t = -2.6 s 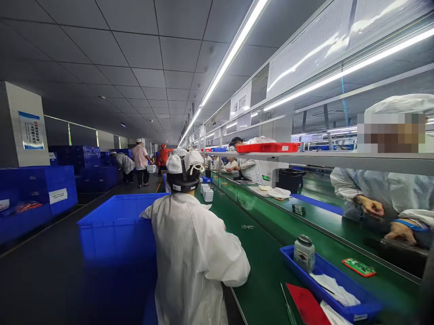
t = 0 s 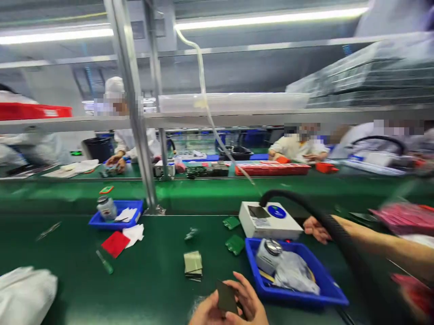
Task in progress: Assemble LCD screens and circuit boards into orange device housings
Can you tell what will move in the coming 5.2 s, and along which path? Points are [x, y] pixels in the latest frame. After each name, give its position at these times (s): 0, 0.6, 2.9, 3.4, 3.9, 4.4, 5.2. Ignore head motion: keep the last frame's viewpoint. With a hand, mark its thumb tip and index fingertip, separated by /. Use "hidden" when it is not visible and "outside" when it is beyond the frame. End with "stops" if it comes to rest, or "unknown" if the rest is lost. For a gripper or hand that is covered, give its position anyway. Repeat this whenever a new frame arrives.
greenish LCD glass panel: [227, 297] [230, 301] hidden hidden outside [171, 274] hidden
green circuit board: hidden outside [159, 254] [199, 222] [207, 219] stops
left hand: [215, 290]/[235, 301] [220, 291]/[239, 313] unknown
right hand: [229, 312]/[232, 275] [241, 290]/[231, 281] [165, 243]/[161, 254] [194, 226]/[196, 221] [217, 240]/[222, 229] [221, 247]/[222, 236] [229, 223]/[234, 222]

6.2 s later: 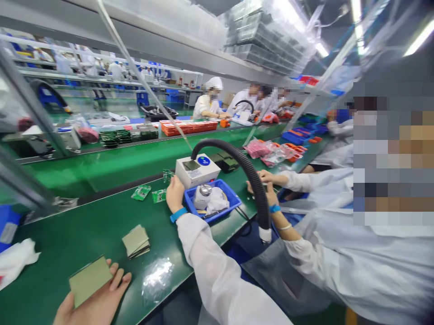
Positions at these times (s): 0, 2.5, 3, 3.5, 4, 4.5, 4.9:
greenish LCD glass panel: [90, 281] outside outside [105, 276] [71, 227] [76, 224] [74, 222]
green circuit board: [168, 176] [160, 185] stops
right hand: [166, 181]/[170, 178] outside outside/[160, 311] [178, 287]/[172, 281] [165, 270]/[154, 247] [138, 250]/[117, 237] [136, 250]/[121, 238]

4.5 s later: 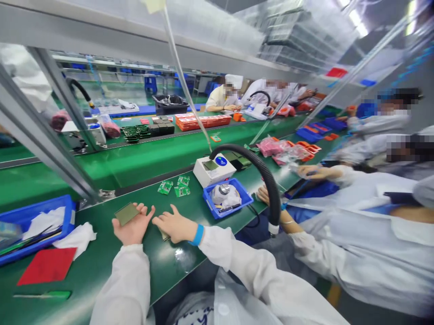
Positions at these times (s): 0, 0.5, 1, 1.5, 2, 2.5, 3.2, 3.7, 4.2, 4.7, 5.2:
greenish LCD glass panel: [127, 214] [126, 212] [127, 212] [124, 212] [116, 222] [122, 222] [125, 219] [132, 219] [137, 218] [136, 216] [136, 214]
clear bag of pink strips: hidden hidden hidden [327, 138] [327, 138] [184, 201] [180, 206] [181, 205] [182, 203] [185, 194] [190, 189]
left hand: [107, 217]/[134, 206] [113, 219]/[132, 206] [115, 217]/[130, 205] [114, 218]/[128, 206] [101, 229]/[119, 215] [106, 227]/[124, 214] [112, 223]/[129, 213] [121, 221]/[135, 213] [127, 219]/[141, 211] [127, 215]/[140, 208] [127, 212]/[140, 207]
right hand: [171, 235]/[155, 224] [170, 234]/[157, 224] [168, 234]/[156, 223] [168, 245]/[154, 221] [195, 234]/[196, 219] [180, 204]/[182, 199] [191, 216]/[191, 198] [188, 198]/[190, 196] [190, 194]/[190, 192] [194, 183]/[196, 180] [197, 177]/[198, 175]

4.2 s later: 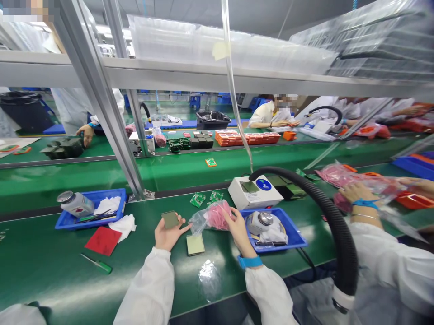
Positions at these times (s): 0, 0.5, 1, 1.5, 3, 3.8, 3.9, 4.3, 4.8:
clear bag of pink strips: [212, 218] [217, 208] [225, 204] [224, 207] [219, 204] [221, 205] [221, 205] [220, 204] [222, 201]
left hand: [163, 218]/[175, 214] [164, 214]/[175, 211] [164, 212]/[174, 210] [166, 214]/[175, 213] [168, 213]/[176, 215] [168, 211]/[177, 215] [169, 212]/[177, 215] [169, 214]/[175, 213] [171, 209]/[178, 207]
right hand: [223, 211]/[223, 208] [229, 199]/[231, 197] [234, 194]/[235, 192] [231, 197]/[233, 194] [208, 204]/[211, 199] [215, 214]/[216, 209] stops

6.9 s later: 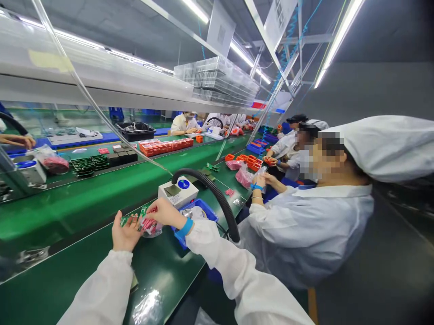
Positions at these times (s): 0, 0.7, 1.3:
greenish LCD glass panel: [127, 220] [91, 247] [89, 266]
bunch of pink connector strips: [149, 218] [131, 235] [109, 273]
left hand: [123, 212]/[130, 217] [73, 243]/[89, 245] [80, 261]/[84, 256]
right hand: [141, 211]/[144, 210] [130, 229]/[130, 229] [111, 264]/[111, 263]

